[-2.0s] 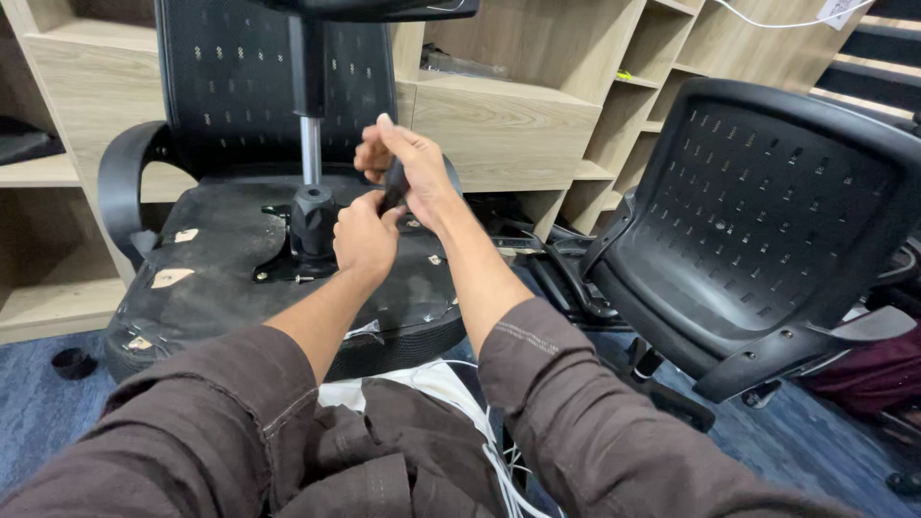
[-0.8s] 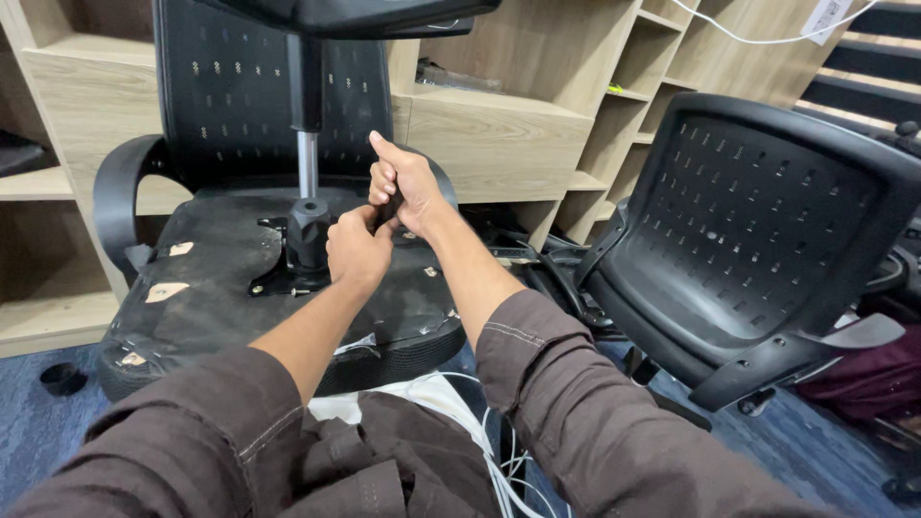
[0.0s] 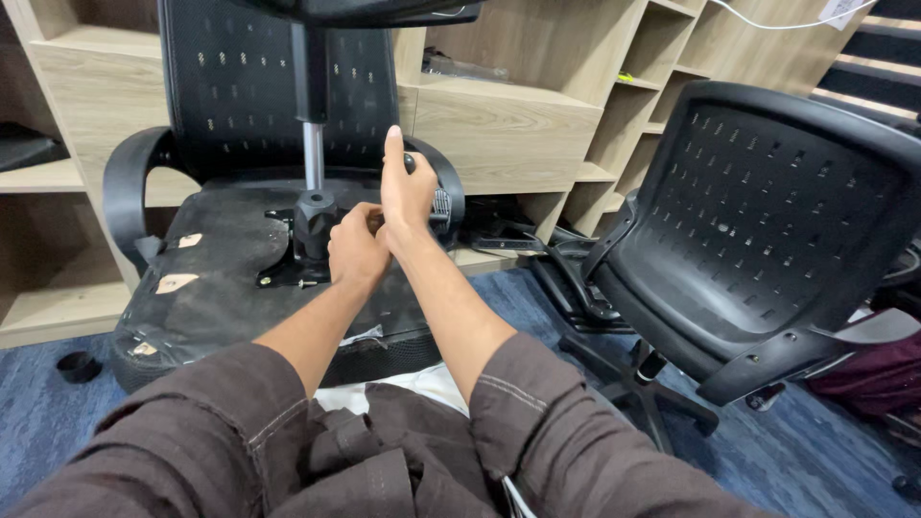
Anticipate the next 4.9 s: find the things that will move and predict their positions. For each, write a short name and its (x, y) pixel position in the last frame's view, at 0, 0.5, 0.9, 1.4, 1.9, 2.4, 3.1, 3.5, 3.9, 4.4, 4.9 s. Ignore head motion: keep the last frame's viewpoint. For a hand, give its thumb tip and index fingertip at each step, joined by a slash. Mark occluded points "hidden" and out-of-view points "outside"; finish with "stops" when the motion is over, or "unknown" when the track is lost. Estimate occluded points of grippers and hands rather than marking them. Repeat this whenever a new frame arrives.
black-handled screwdriver: (380, 219) (293, 205) (237, 217) (238, 208) stops
left hand: (389, 228)/(379, 212) (311, 224)/(285, 207) (244, 245)/(232, 230) (239, 267)/(238, 257) (244, 267)/(241, 257) (241, 264)/(237, 254) (244, 261)/(237, 256) (240, 246)/(238, 243) (245, 235)/(221, 220) (235, 211)/(232, 198) (237, 198)/(223, 189)
right hand: (395, 132)/(384, 166) (273, 173)/(271, 141) (205, 186)/(220, 153) (207, 177)/(214, 139) (225, 177)/(208, 132) (226, 174)/(207, 132) (225, 154)/(205, 118) (193, 163)/(209, 139) (203, 160)/(231, 141) (224, 142)/(219, 120) (205, 148)/(236, 133)

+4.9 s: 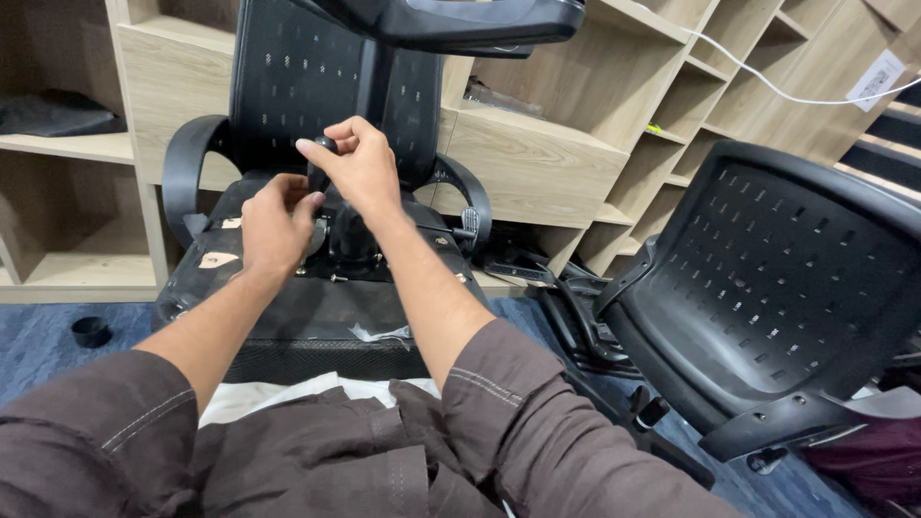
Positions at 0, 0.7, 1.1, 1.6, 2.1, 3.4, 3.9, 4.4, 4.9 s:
left hand: (317, 194)/(304, 183) (309, 191)/(296, 179) (296, 189)/(302, 182) (311, 195)/(303, 185) (320, 191)/(302, 180) (332, 194)/(315, 180) (325, 198)/(314, 185) stops
right hand: (302, 145)/(327, 135) (313, 153)/(297, 125) (292, 153)/(310, 128) (304, 141)/(319, 127) (318, 138)/(312, 116) (320, 149)/(325, 128) (300, 144)/(336, 138) (306, 146)/(327, 134) (296, 158)/(332, 145)

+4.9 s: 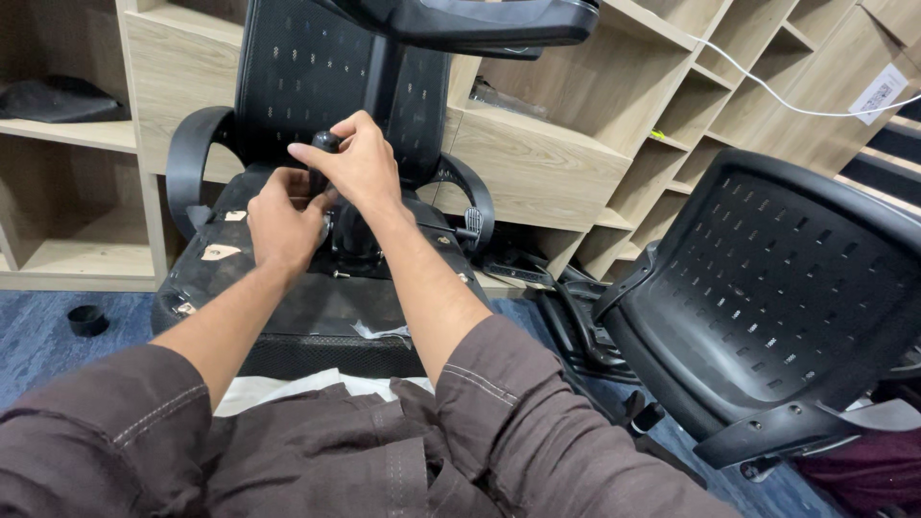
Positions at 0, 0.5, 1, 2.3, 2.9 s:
black-handled screwdriver: (315, 193) (320, 190) (319, 192) (204, 203) (201, 217)
left hand: (330, 194)/(307, 184) (332, 189)/(311, 178) (332, 188)/(318, 177) (157, 294)/(159, 281) (177, 306)/(179, 286)
right hand: (302, 154)/(339, 142) (307, 145)/(337, 138) (305, 140)/(313, 118) (203, 154)/(198, 115) (184, 169)/(174, 127)

